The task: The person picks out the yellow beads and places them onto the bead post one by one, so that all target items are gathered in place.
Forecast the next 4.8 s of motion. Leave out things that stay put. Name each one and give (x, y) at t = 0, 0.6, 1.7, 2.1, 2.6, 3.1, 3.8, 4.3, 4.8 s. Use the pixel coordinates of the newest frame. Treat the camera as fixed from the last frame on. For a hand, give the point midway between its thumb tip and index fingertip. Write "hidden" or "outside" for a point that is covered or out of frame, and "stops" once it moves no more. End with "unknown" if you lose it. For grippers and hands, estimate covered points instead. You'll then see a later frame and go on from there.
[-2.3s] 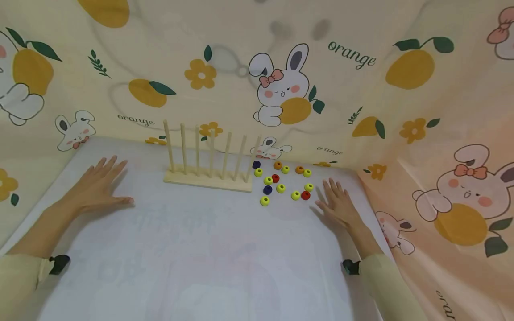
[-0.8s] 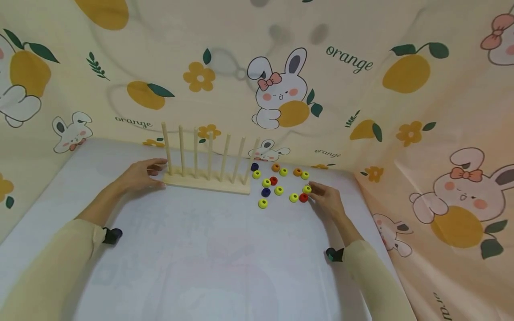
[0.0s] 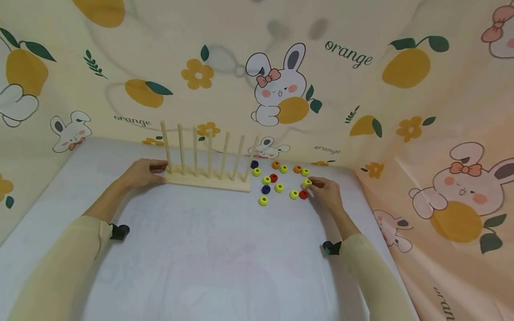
yellow bead: (307, 183) (301, 171) (286, 147) (276, 138) (257, 128) (239, 120) (212, 115) (189, 115) (173, 114)
right hand: (312, 182) (306, 171) (290, 147) (282, 139) (261, 127) (244, 121) (217, 116) (194, 115) (179, 115)

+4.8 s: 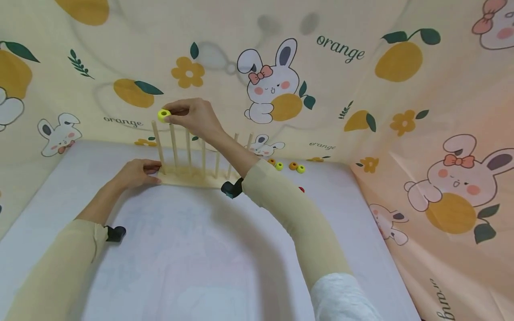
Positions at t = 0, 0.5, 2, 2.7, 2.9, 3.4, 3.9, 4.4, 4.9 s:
yellow bead: (164, 114) (154, 117) (165, 172) stops
right hand: (169, 115) (160, 118) (205, 113) (242, 119) (252, 121) (273, 129) (296, 140) (307, 151) (311, 160)

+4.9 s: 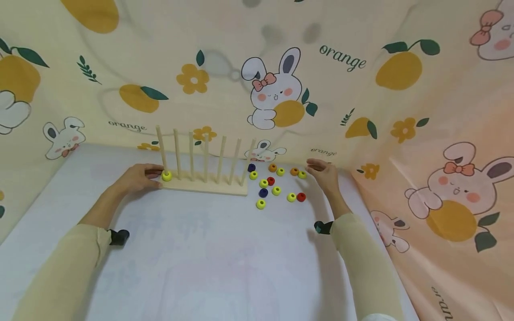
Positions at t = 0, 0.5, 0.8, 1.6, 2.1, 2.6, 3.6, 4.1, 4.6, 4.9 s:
yellow bead: (303, 175) (303, 175) (302, 175) (304, 174) (306, 166) (300, 159) (274, 136) (254, 126) (230, 122) (217, 120)
right hand: (312, 165) (309, 173) (308, 174) (308, 173) (309, 165) (303, 158) (278, 135) (257, 126) (233, 122) (222, 120)

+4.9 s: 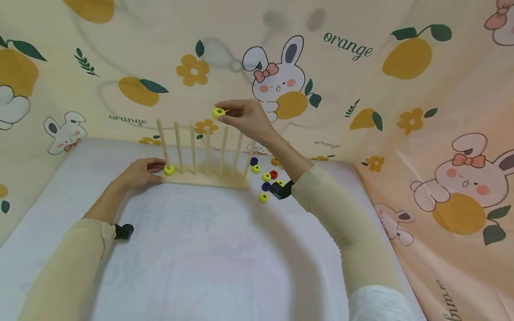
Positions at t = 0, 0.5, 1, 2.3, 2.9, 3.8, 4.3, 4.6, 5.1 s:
yellow bead: (218, 113) (197, 110) (180, 109) (158, 118) (169, 166) stops
right hand: (223, 113) (200, 110) (184, 109) (162, 118) (170, 113) (220, 113) (248, 118) (259, 122) (281, 137)

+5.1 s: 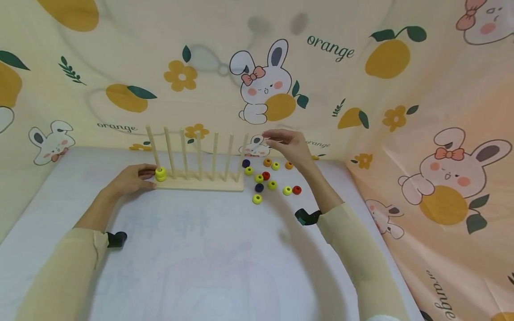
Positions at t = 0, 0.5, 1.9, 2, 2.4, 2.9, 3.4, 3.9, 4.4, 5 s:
yellow bead: (288, 190) (288, 190) (288, 190) (288, 190) (287, 189) (286, 187) (284, 178) (281, 170) (275, 157) (263, 138)
right hand: (270, 138) (283, 152) (295, 186) (295, 187) (291, 189) (291, 187) (289, 178) (285, 170) (279, 156) (268, 139)

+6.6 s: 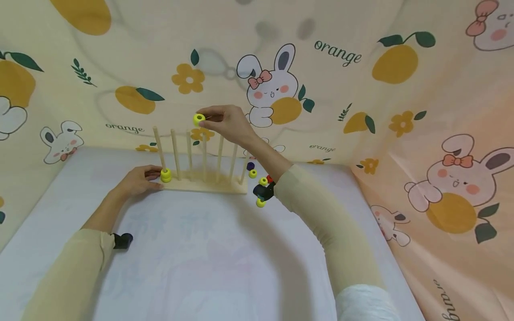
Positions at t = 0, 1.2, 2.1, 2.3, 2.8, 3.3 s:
yellow bead: (199, 119) (157, 122) (164, 168) stops
right hand: (203, 120) (162, 121) (162, 124) (165, 120) (196, 115) (228, 119)

